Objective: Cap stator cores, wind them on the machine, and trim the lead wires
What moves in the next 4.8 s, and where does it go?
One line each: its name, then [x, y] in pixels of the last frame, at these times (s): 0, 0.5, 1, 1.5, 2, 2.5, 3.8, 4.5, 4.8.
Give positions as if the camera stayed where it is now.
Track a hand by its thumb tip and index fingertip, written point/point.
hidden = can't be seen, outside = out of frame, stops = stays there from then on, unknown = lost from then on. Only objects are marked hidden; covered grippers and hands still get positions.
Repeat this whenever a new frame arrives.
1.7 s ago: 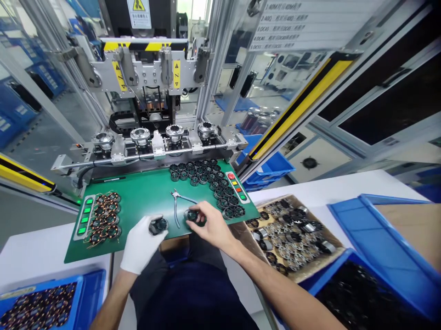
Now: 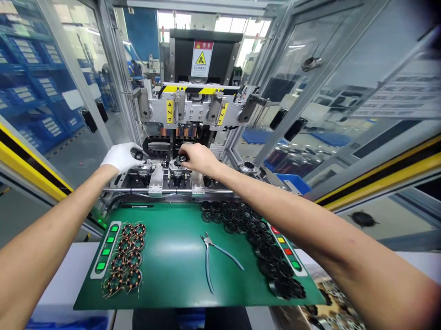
black-capped stator core: [138, 154] [141, 156] [147, 164] [146, 165] [144, 168] [146, 170] hidden hidden hidden
black-capped stator core: [183, 158] [180, 160] [179, 159] [176, 165] [175, 167] [179, 165] hidden hidden hidden
copper-wound stator: [132, 280] [132, 280] [132, 280] [132, 280] [132, 280] [132, 280] outside outside outside
left hand: [142, 162]/[141, 153] [143, 166]/[145, 156] [147, 173]/[145, 155] [148, 170]/[145, 156] [147, 171]/[147, 162] [107, 237]/[102, 212] outside/[198, 327] outside outside
right hand: [183, 162]/[179, 156] [182, 165]/[175, 159] [182, 164]/[174, 159] [178, 179]/[175, 159] [175, 179]/[173, 162] [220, 175]/[214, 157] [320, 291]/[298, 269] outside/[232, 324] outside/[232, 321]

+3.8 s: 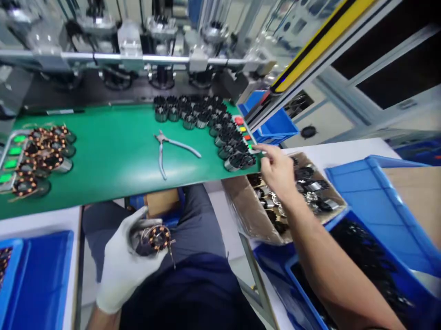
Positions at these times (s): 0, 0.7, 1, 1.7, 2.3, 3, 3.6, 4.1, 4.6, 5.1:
copper-wound stator: [158, 238] [174, 216] [173, 210] [180, 219] [177, 226] [167, 243] [160, 233] [161, 236] [163, 243] [177, 250]
left hand: [163, 242]/[146, 210] [152, 259]/[159, 242] [156, 233]/[158, 232] [161, 219]/[159, 225] [161, 226]/[157, 232] [175, 239]/[168, 221] [180, 231]/[161, 217] [170, 229]/[162, 222] [169, 231]/[169, 227] [182, 244]/[184, 240]
right hand: [262, 160]/[248, 151] [174, 221]/[174, 194] [172, 216]/[174, 191] [180, 215]/[173, 195] [179, 228]/[175, 198] [169, 227]/[173, 225] [169, 235]/[172, 231] [160, 237]/[164, 221] [168, 240]/[171, 239] [180, 249]/[186, 252]

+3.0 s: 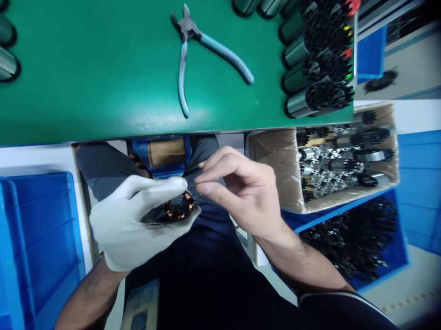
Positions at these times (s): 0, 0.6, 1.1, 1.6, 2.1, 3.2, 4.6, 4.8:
copper-wound stator: [178, 205] [170, 194] [172, 200] [173, 205] [190, 212] [195, 217] [127, 67] [127, 67]
left hand: [189, 200]/[181, 179] [200, 193]/[171, 173] [183, 188]/[175, 180] [182, 190]/[182, 185] [197, 205]/[200, 201] [199, 212]/[201, 197] outside outside
right hand: [187, 190]/[194, 187] [186, 200]/[191, 195] [171, 201]/[180, 181] [184, 206]/[189, 205] [199, 218]/[207, 220] [205, 222]/[232, 227] [210, 217]/[204, 218] [196, 220]/[193, 221]

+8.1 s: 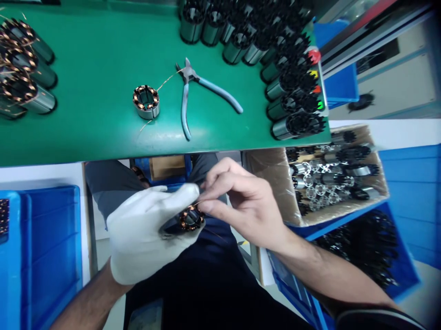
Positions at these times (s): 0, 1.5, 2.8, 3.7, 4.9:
copper-wound stator: [189, 218] [173, 230] [187, 220] [189, 233] [106, 96]
copper-wound stator: [29, 93] [29, 93] hidden hidden [31, 109]
left hand: [193, 212]/[194, 190] [178, 207]/[179, 203] [189, 220]/[194, 204] [189, 224]/[194, 213] [45, 118]/[31, 111]
right hand: [193, 207]/[199, 199] [177, 220]/[184, 216] [228, 238]/[238, 226] [211, 236]/[234, 242] [181, 242]/[177, 240]

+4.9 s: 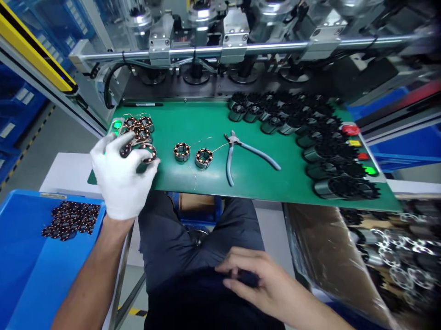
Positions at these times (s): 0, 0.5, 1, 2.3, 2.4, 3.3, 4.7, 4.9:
copper-wound stator: [143, 153] [237, 233] [258, 214] [241, 230] [232, 234] [220, 240] [238, 260] [235, 269]
right hand: [222, 278]/[216, 275] [230, 245]/[220, 213] [259, 221]/[251, 200] [239, 246]/[236, 201] [229, 250]/[227, 203] [230, 253]/[236, 246] [241, 252]/[249, 262] [257, 296]/[257, 285]

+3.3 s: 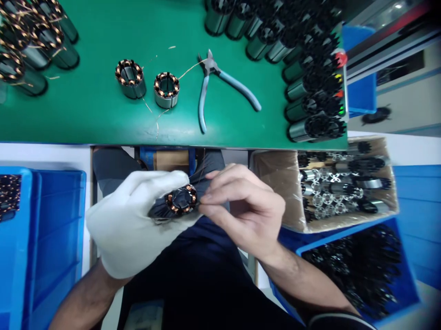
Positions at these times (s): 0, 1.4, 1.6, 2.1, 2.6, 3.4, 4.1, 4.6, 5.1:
copper-wound stator: [181, 200] [202, 215] [200, 223] [206, 224] [205, 222] [171, 192] [138, 107] stops
copper-wound stator: [19, 73] [19, 73] [19, 73] [19, 73] [19, 73] [19, 73] [15, 86] [171, 193] [203, 201]
left hand: [195, 199]/[185, 176] [200, 213]/[198, 201] [202, 224]/[215, 216] [203, 222]/[211, 209] [205, 222]/[212, 214] [172, 196]/[173, 185] [34, 91]/[7, 81] [168, 197]/[145, 160] [143, 222]/[167, 221]
right hand: [193, 212]/[200, 203] [207, 208]/[215, 214] [220, 246]/[221, 236] [219, 236]/[243, 240] [221, 231]/[234, 234] [236, 201]/[246, 203] [208, 227]/[201, 229] [203, 212]/[186, 143] [201, 205]/[193, 182]

